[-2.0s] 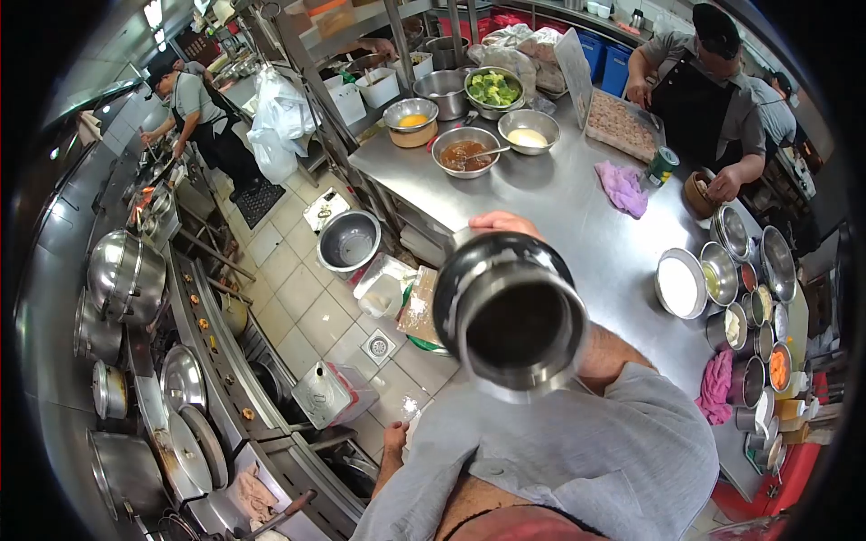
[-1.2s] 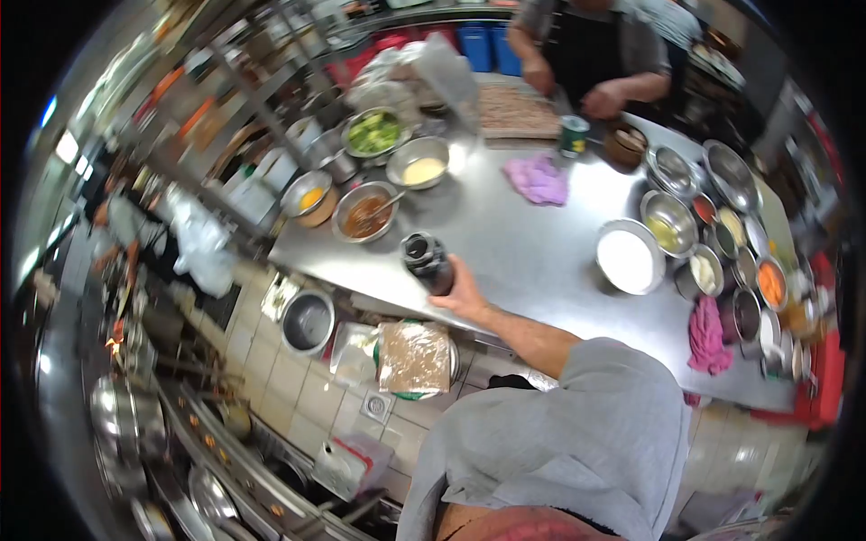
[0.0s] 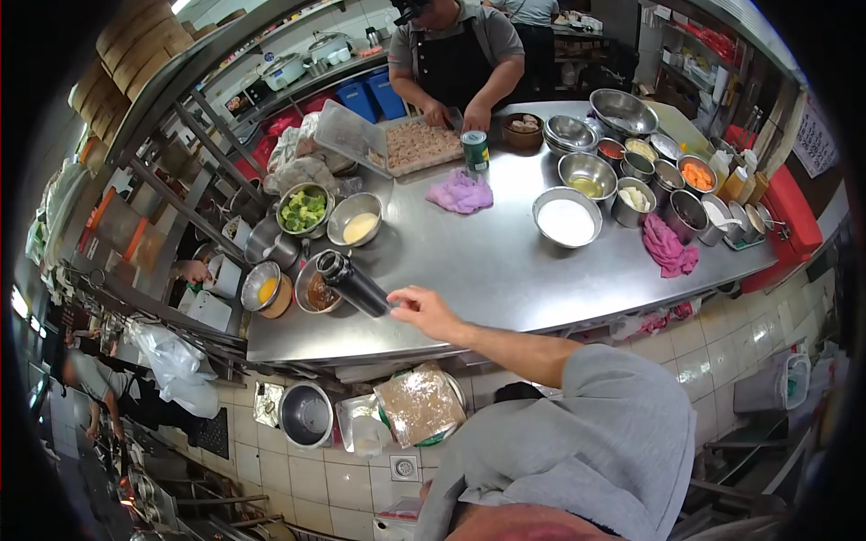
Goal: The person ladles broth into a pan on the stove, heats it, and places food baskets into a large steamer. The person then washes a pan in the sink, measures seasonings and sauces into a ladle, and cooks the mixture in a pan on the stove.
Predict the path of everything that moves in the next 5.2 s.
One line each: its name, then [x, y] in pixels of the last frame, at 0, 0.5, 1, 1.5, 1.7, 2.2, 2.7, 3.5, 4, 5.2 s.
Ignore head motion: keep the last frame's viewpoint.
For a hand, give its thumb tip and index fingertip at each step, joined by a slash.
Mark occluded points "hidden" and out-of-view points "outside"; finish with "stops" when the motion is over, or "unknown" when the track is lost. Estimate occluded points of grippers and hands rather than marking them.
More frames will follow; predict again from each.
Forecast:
bamboo basket of dumplings: [522, 131] [522, 131] [522, 131] [522, 131] [522, 131] [522, 131] [522, 131] [522, 131] [522, 129] [471, 144]
left hand: [438, 473]/[437, 475] [435, 451]/[433, 452] [478, 445]/[476, 447] [469, 445]/[464, 449] [465, 440]/[459, 444] [459, 432]/[454, 436] [454, 440]/[449, 444] [493, 443]/[489, 448] [522, 452]/[519, 460] [492, 476]/[490, 481]
right hand: [392, 318]/[388, 298] [589, 478]/[546, 456] [657, 300]/[649, 237] [518, 305]/[502, 286] [513, 305]/[499, 289] [506, 302]/[497, 284] [503, 301]/[498, 284] [521, 148]/[519, 143] [511, 136]/[512, 131] [489, 154]/[460, 130]

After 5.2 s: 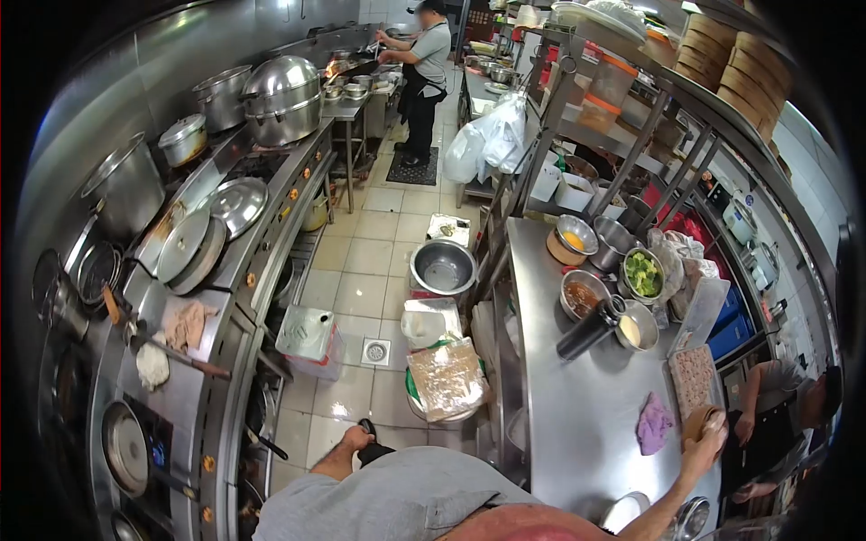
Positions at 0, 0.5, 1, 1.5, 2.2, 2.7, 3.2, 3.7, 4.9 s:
bamboo basket of dumplings: [704, 429] [565, 236] [410, 134] [385, 110] [358, 87] [357, 65] [335, 47] hidden hidden
domed steel steamer lid: [281, 84] [281, 84] [281, 84] [281, 84] [283, 89] [277, 98] [242, 81] stops
left hand: [374, 438]/[367, 435] [327, 337]/[324, 334] [288, 209]/[284, 206] [273, 117]/[270, 113] [282, 54]/[276, 51] [280, 52]/[276, 54] [247, 45]/[241, 47] stops
right hand: [695, 446]/[717, 417] [566, 297]/[579, 267] [428, 166]/[428, 152] [399, 132]/[398, 123] [370, 101]/[369, 94] [371, 76]/[367, 71] [349, 56]/[345, 51] [297, 58]/[292, 56] [278, 78]/[274, 79]

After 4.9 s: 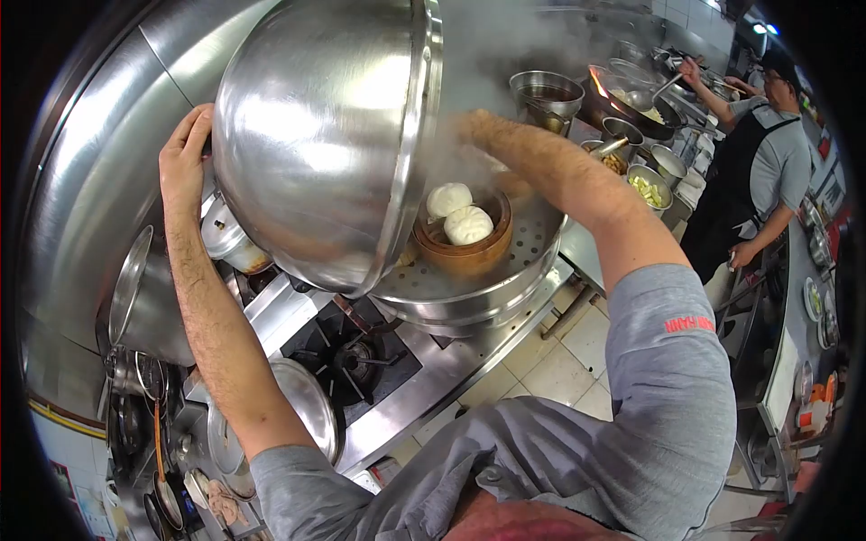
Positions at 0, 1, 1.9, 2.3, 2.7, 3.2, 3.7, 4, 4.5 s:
domed steel steamer lid: [325, 142] [477, 199] hidden hidden hidden hidden hidden hidden hidden
left hand: [206, 112]/[214, 108] [451, 133]/[418, 93] outside outside outside outside outside outside outside
right hand: [442, 155]/[431, 149] [587, 381]/[584, 368] [382, 523]/[370, 518] outside outside outside outside outside outside

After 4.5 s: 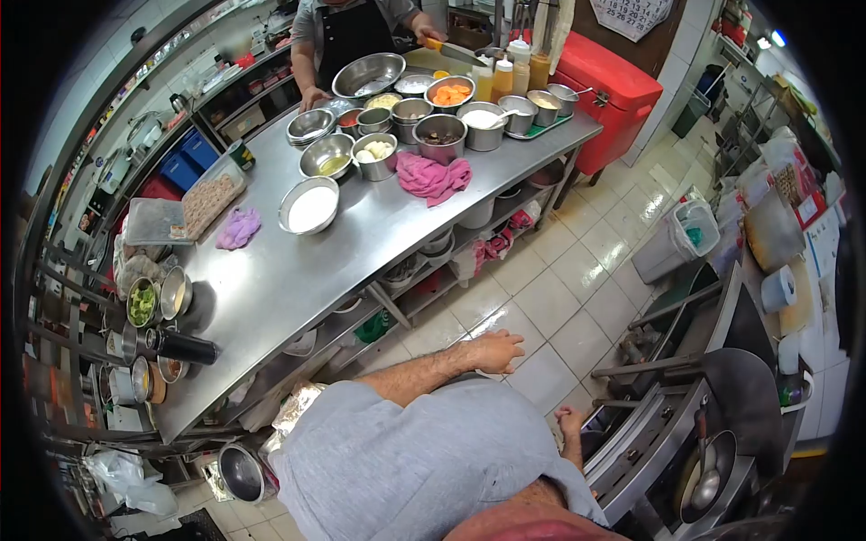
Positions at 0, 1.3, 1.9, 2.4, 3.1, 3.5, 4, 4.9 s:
left hand: [511, 372]/[522, 354] [618, 325]/[628, 329] [612, 368]/[614, 371] [617, 341]/[614, 343] [569, 380]/[570, 382] [573, 413]/[573, 414] [572, 388]/[569, 383] [576, 391]/[574, 389]
right hand: [556, 413]/[559, 410] [645, 437]/[636, 432] [668, 465]/[666, 472] outside outside outside outside outside

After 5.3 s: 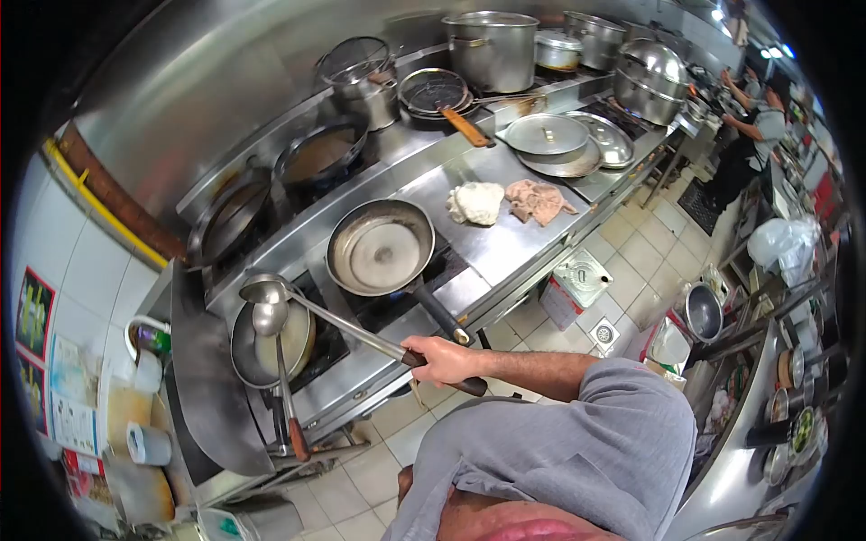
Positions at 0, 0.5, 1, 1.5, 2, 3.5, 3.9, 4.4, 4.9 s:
long steel ladle with dark wooden handle: [359, 333] [461, 284] [556, 433] [519, 534] outside outside outside stops
left hand: [419, 466]/[418, 466] [417, 439]/[417, 438] [429, 442]/[431, 436] [501, 525]/[524, 508] outside unknown
right hand: [417, 372]/[406, 353] [504, 373]/[495, 339] [522, 484]/[528, 470] outside outside unknown

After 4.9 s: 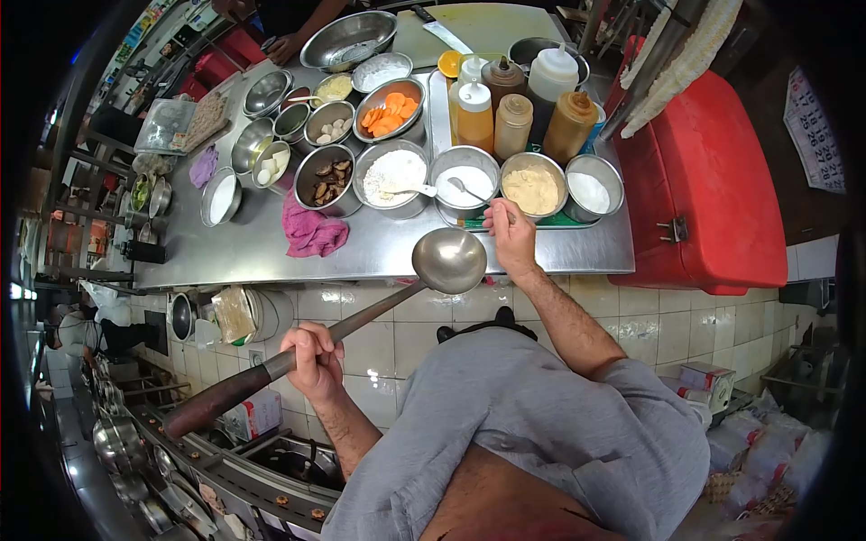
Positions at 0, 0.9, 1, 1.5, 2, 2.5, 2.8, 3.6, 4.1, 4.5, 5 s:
long steel ladle with dark wooden handle: [349, 325] [365, 314] [370, 313] [395, 302] [403, 292] [397, 301] [406, 293] [447, 294] [453, 286] [459, 283] [393, 328]
small metal spoon: [471, 192] [526, 214] [553, 199] [555, 206] [561, 203] [549, 204] [570, 203] [603, 202] [617, 210] [626, 206] [640, 206]
left hand: [300, 336]/[312, 347] [301, 331]/[314, 346] [309, 329]/[322, 344] [334, 313]/[344, 327] [343, 297]/[353, 316] [340, 310]/[349, 325] [344, 302]/[353, 318] [391, 298]/[396, 313] [399, 283]/[406, 300] [404, 277]/[410, 293] [340, 342]/[350, 353]
right hand: [497, 205]/[491, 204] [570, 236]/[557, 234] [576, 231]/[569, 229] [584, 209]/[573, 209] [593, 227]/[583, 223] [578, 208]/[566, 209] [606, 214]/[592, 212] [622, 217]/[612, 215] [652, 231]/[642, 227] [653, 233]/[645, 226] [563, 132]/[610, 112]

